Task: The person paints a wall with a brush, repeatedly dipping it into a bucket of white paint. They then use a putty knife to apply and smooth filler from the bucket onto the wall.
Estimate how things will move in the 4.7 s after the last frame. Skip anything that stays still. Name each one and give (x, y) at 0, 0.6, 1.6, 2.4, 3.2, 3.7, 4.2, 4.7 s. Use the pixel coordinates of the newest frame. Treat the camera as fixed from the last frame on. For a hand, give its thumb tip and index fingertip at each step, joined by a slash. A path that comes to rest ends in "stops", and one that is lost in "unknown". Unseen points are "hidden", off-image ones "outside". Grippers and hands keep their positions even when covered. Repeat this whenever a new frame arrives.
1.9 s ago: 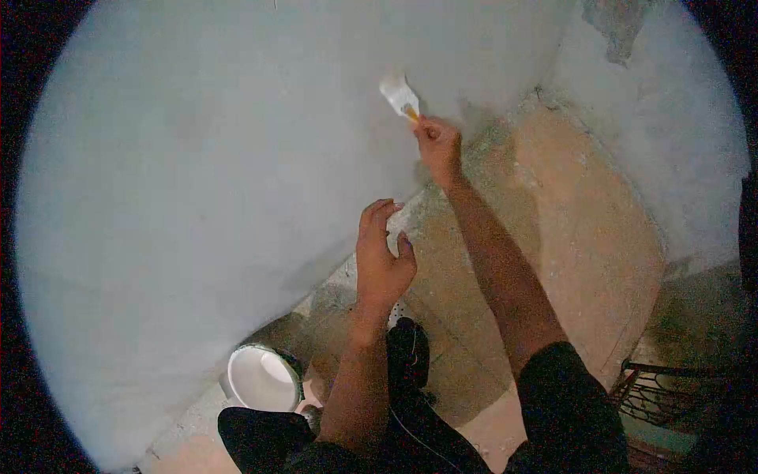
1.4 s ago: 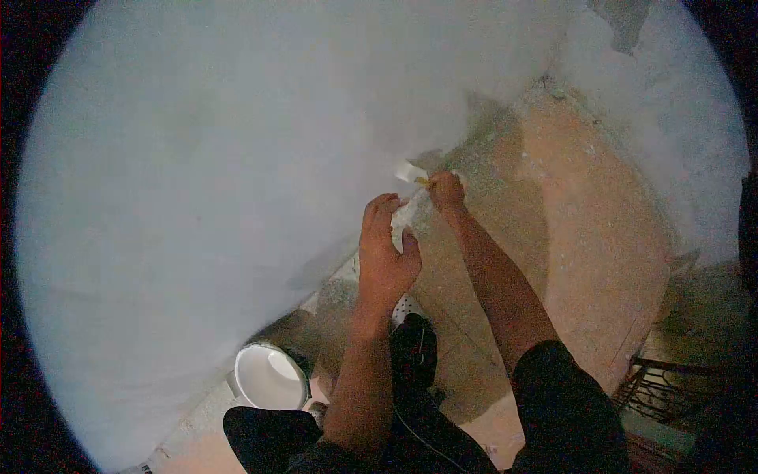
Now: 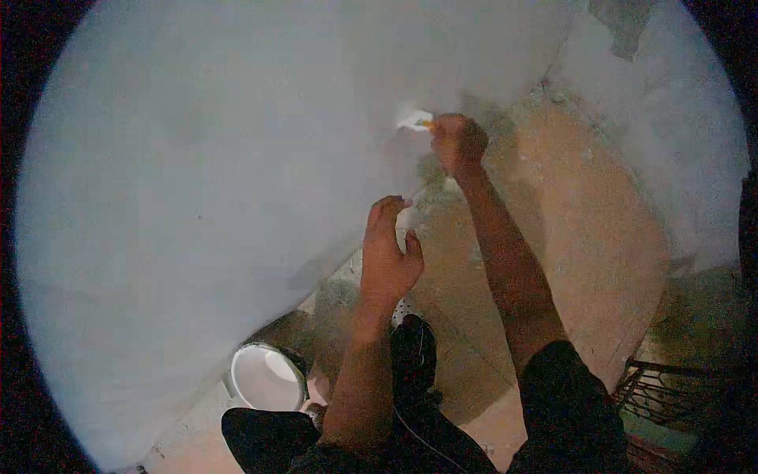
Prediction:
paintbrush with white head and yellow handle: (420, 121) (393, 150) outside (380, 28) (401, 160) (392, 150) (414, 245) (453, 311)
left hand: (408, 232)/(410, 200) (392, 237)/(388, 209) (377, 237)/(372, 204) (368, 230)/(364, 199) (373, 215)/(371, 183) (382, 225)/(381, 195) (381, 232)/(378, 206) (379, 315)/(372, 290)
right hand: (436, 132)/(437, 125) (405, 172)/(406, 172) (398, 16)/(404, 16) (402, 60)/(409, 62) (410, 167)/(407, 175) (402, 159)/(399, 176) (416, 252)/(416, 263) (463, 326)/(455, 338)

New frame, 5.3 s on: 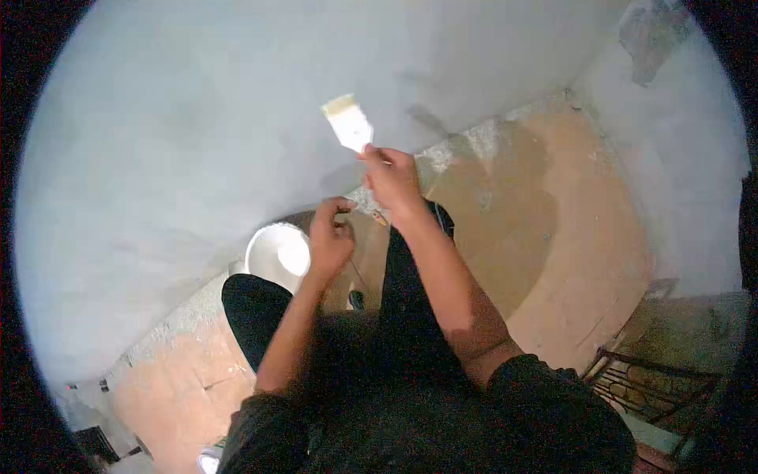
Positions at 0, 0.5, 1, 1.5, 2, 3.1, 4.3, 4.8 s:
paintbrush with white head and yellow handle: (354, 132) (306, 226) (312, 226) (304, 232) (306, 235) (317, 241) (327, 242) (329, 243)
left hand: (344, 226)/(349, 206) (276, 245)/(275, 236) (276, 234)/(271, 228) (271, 229)/(265, 224) (267, 230)/(262, 227) (274, 228)/(269, 223) (275, 226)/(271, 221) (276, 222)/(270, 218)
right hand: (365, 147)/(359, 160) (314, 231)/(324, 235) (326, 233)/(323, 225) (306, 229)/(308, 226) (306, 231)/(310, 229) (321, 240)/(321, 245) (344, 246)/(340, 249) (334, 255)/(338, 253)

